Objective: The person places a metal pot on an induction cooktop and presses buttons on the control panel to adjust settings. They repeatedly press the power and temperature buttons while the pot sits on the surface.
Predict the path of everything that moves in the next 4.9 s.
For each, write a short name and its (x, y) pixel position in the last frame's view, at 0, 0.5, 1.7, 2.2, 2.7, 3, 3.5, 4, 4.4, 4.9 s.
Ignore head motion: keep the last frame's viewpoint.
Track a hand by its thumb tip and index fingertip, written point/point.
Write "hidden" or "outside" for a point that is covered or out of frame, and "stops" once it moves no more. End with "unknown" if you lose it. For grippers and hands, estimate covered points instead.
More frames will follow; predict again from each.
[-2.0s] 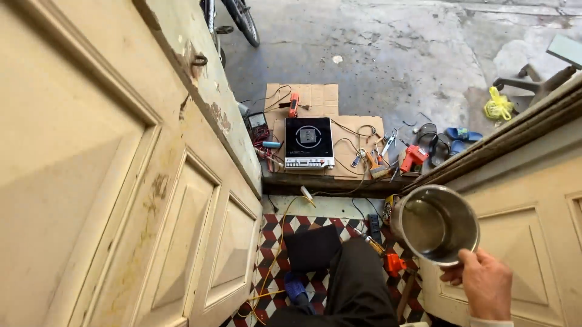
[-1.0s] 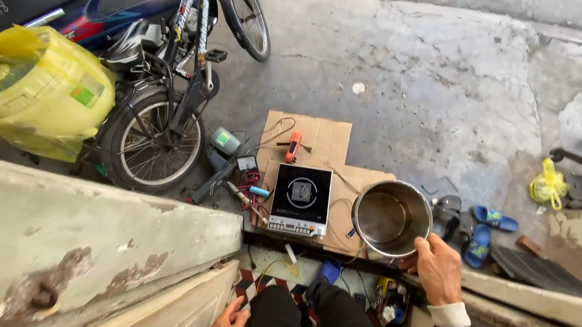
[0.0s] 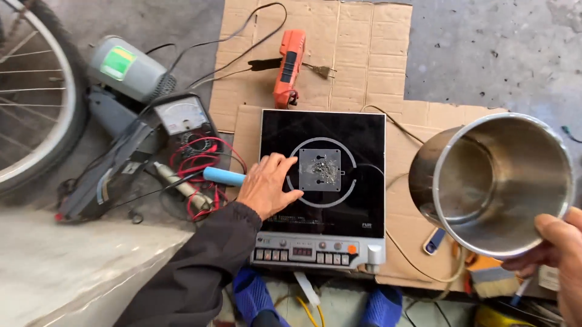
stainless steel pot: (496, 183) (493, 204) (505, 220) (482, 182) (466, 154) (562, 193) outside (575, 230) (461, 226) (329, 194)
small square gray metal plate: (320, 170) (321, 166) (320, 163) (322, 169) (351, 175) (380, 165) (426, 181) (415, 208) (411, 212) (411, 212)
left hand: (299, 193)/(294, 161) (305, 187)/(302, 142) (304, 183)/(297, 141) (306, 170)/(293, 154) (332, 174)/(321, 169) (362, 167)/(358, 159) (407, 191)/(401, 183) (403, 223)/(387, 211) outside/(411, 294) outside/(330, 315)
right hand: (540, 220)/(524, 224) (530, 230)/(517, 240) (524, 232)/(507, 243) unknown

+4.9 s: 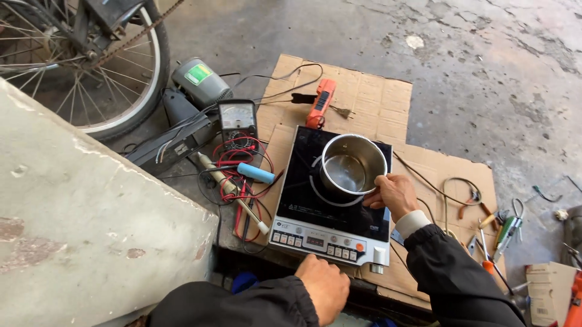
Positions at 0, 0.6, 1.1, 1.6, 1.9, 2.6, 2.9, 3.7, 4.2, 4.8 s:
left hand: (336, 294)/(335, 290) (344, 299)/(344, 290) (345, 297)/(346, 287) (344, 302)/(344, 288) (344, 301)/(344, 288) (340, 208)/(342, 181) (321, 205)/(318, 184) (305, 240)/(306, 216) stops
right hand: (378, 183)/(369, 188) (368, 186)/(360, 187) (372, 186)/(365, 189) (372, 186)/(364, 188) (373, 184)/(365, 187) (348, 303)/(345, 293) (328, 297)/(331, 286) (328, 287)/(330, 280) stops

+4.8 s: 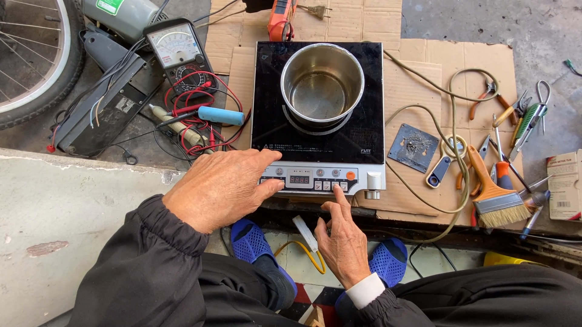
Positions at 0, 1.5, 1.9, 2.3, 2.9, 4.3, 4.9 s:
right hand: (321, 222)/(324, 213) (321, 224)/(323, 215) (316, 223)/(317, 214) (319, 225)/(319, 218) (328, 221)/(329, 216) (371, 192)/(381, 193) (372, 193)/(382, 193)

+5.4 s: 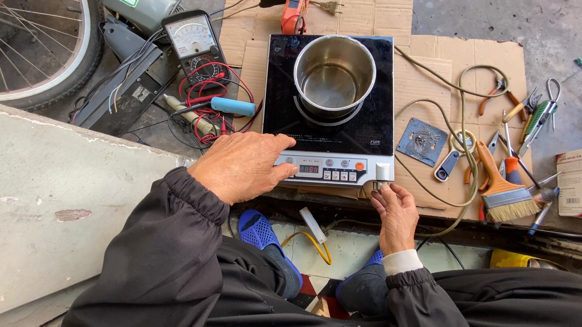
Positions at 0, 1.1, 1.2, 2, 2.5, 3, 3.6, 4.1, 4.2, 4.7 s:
right hand: (383, 184)/(392, 185) (405, 186)/(392, 186) (407, 187)/(392, 187) (391, 198)/(391, 192) (390, 197)/(391, 192) (390, 196)/(391, 191) (394, 190)/(389, 190) (399, 187)/(387, 190) (399, 186)/(386, 189) (389, 185)/(385, 188)

